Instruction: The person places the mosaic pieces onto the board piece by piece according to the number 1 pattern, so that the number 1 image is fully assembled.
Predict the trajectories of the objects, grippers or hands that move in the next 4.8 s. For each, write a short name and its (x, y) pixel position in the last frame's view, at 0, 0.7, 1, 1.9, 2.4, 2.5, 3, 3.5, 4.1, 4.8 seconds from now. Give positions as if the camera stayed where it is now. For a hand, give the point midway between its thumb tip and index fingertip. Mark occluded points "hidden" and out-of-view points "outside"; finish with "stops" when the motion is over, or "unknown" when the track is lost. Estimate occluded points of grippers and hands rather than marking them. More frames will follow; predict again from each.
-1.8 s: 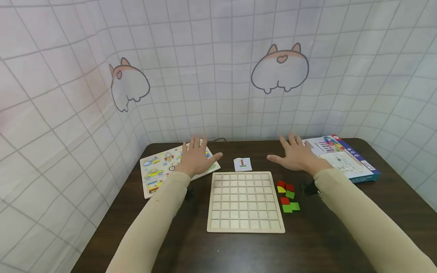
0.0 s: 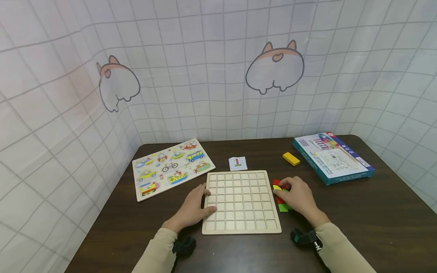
yellow quarter-circle mosaic piece: (277, 188) (274, 187) (274, 186) (276, 188) (278, 188) (278, 186) (274, 184) (263, 180) (242, 181) (230, 184)
right hand: (275, 186) (275, 187) (275, 185) (272, 187) (274, 186) (275, 185) (273, 183) (260, 179) (241, 178) (230, 181)

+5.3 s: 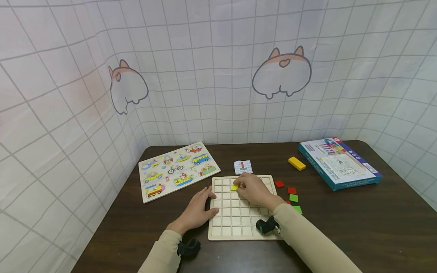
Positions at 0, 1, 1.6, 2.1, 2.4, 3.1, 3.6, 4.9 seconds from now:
red square mosaic piece: (279, 184) (279, 184) (279, 184) (279, 184) (279, 184) (279, 183) (279, 183) (258, 187)
right hand: (234, 185) (234, 185) (246, 182) (268, 177) (275, 174) (277, 180) (276, 181) (255, 185)

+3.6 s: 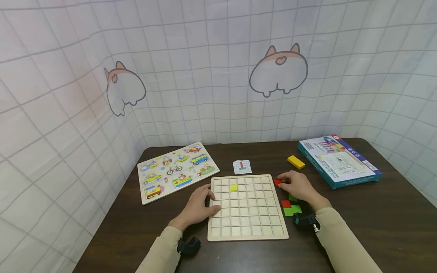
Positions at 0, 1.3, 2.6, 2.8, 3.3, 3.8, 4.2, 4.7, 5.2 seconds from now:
red square mosaic piece: (278, 182) (257, 187) (242, 185) stops
right hand: (275, 180) (254, 185) (240, 184) (240, 185) (240, 186) (241, 184) (254, 178) (271, 176) (284, 175)

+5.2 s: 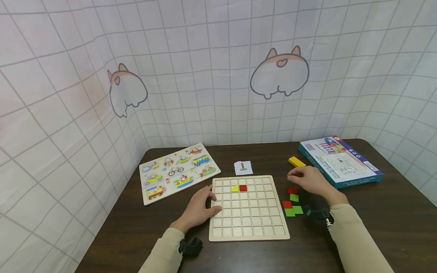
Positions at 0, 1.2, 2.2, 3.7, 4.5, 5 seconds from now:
red square mosaic piece: (293, 190) (290, 186) (288, 184) (256, 191) (247, 195) (245, 195)
right hand: (285, 175) (288, 184) (284, 183) (254, 190) (245, 192) (243, 193)

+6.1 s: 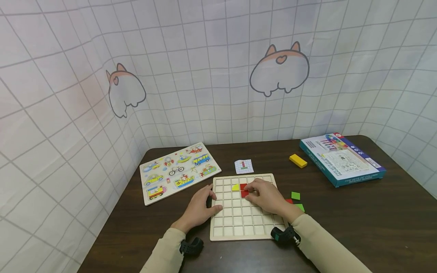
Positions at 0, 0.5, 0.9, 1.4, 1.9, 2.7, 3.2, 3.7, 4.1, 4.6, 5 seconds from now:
right hand: (243, 192) (243, 192) (245, 190) (254, 183) (270, 188) (282, 193) (286, 197) (286, 196) (286, 197) (284, 196) (282, 192)

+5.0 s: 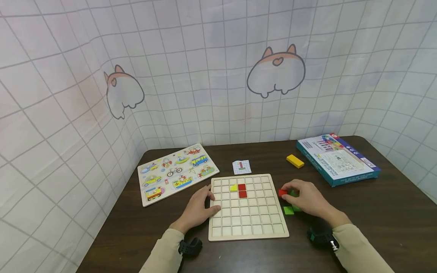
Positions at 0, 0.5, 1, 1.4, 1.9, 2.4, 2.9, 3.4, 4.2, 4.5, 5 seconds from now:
red square mosaic piece: (283, 193) (276, 192) (258, 186) (250, 188) (247, 193) (245, 197) (244, 201) stops
right hand: (279, 192) (272, 190) (256, 185) (248, 186) (245, 191) (243, 195) (242, 199) stops

